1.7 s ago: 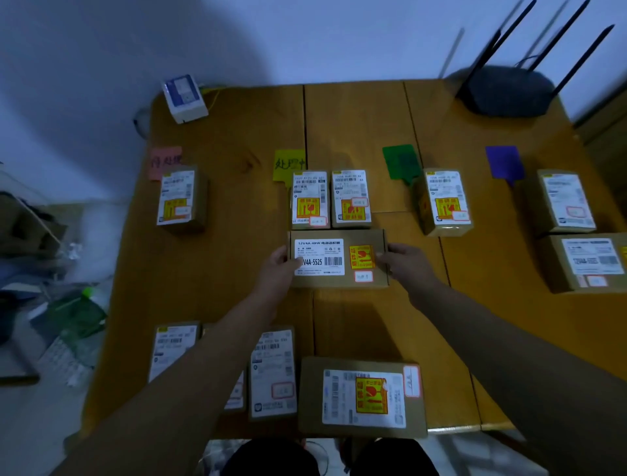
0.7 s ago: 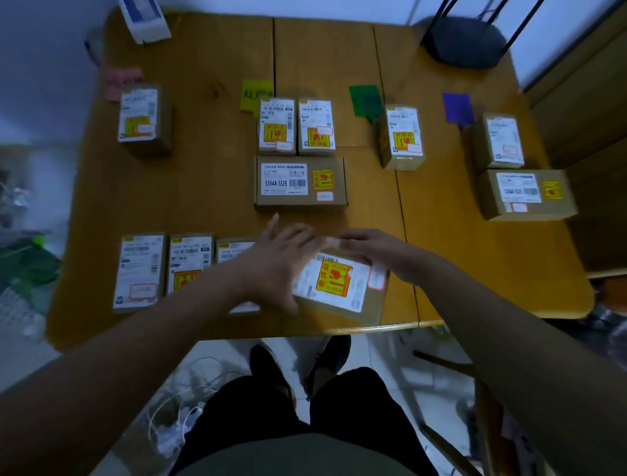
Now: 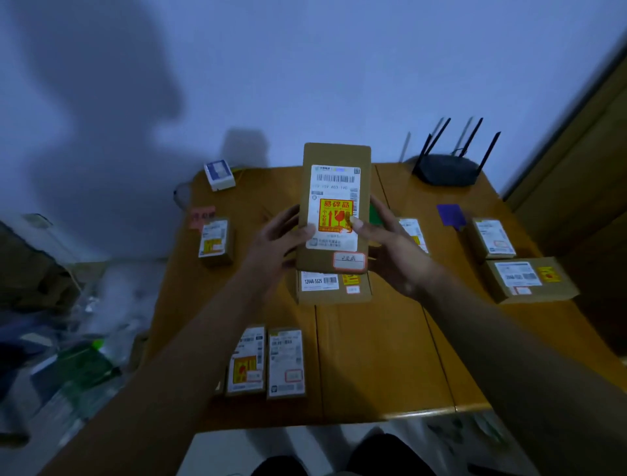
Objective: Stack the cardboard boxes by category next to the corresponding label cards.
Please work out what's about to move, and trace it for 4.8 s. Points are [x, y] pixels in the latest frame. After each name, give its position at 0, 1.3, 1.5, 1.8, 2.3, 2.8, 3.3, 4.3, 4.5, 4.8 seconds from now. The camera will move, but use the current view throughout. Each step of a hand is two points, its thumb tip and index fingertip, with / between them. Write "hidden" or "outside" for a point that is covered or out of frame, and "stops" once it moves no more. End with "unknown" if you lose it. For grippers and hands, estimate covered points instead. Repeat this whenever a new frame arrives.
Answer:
large cardboard box with fragile sticker: [334, 208] [434, 292] stops
small box with white shipping label: [286, 362] [286, 362] [286, 362] [286, 362] [286, 362] [283, 361] [297, 354] [313, 236] [320, 195] [330, 179]
small box with white label and fragile sticker: [247, 360] [247, 360] [247, 360] [247, 360] [247, 360] [247, 360] [259, 353] [262, 242] [261, 201] [268, 183]
left hand: [313, 231]/[306, 207] [425, 294]/[423, 295] [424, 294]/[418, 293] [417, 276]/[395, 264] [314, 288]/[312, 281] [243, 411]/[255, 327] [267, 405]/[271, 327] [248, 238]/[246, 222] [238, 198]/[241, 178] [243, 178]/[250, 157]
right hand: [350, 226]/[363, 194] [447, 294]/[441, 289] [445, 293]/[440, 287] [454, 254]/[459, 249] [324, 295]/[325, 293] [282, 359]/[303, 346] [296, 350]/[314, 339] [321, 231]/[329, 223] [342, 194]/[336, 185] [353, 180]/[348, 173]

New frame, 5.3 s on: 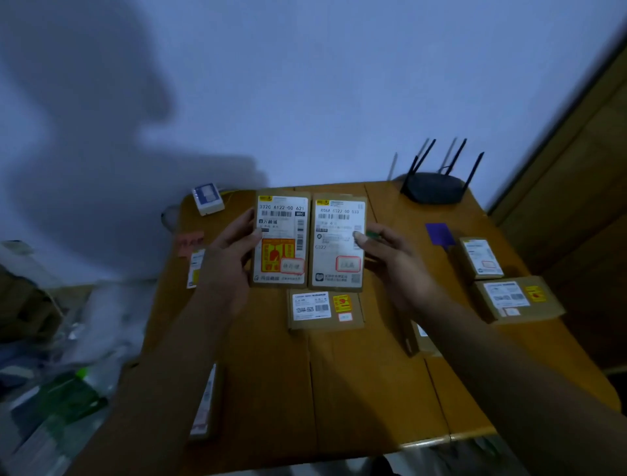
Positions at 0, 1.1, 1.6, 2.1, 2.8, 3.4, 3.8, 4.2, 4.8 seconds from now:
small box with white shipping label: [338, 242] [444, 245] [424, 256] stops
small box with white label and fragile sticker: [281, 238] [397, 272] [397, 257] [351, 238] [251, 282] [203, 316] stops
small box with white shipping label: [204, 402] [204, 402] [204, 402] [204, 402] [204, 402] [204, 402] [204, 402] [193, 400] [198, 275]
left hand: [258, 235]/[259, 212] [391, 269]/[381, 262] [392, 255]/[380, 248] [342, 237]/[337, 227] [231, 280]/[231, 272] [185, 315]/[187, 312] [183, 314]/[183, 313] [185, 375]/[184, 383] [179, 271]/[182, 264]
right hand: [359, 240]/[357, 231] [446, 244]/[443, 243] [426, 250]/[431, 246] [368, 236]/[367, 217] [262, 279]/[270, 261] [209, 311]/[218, 303] [206, 310]/[224, 299] [213, 366]/[224, 372] [223, 262]/[230, 256]

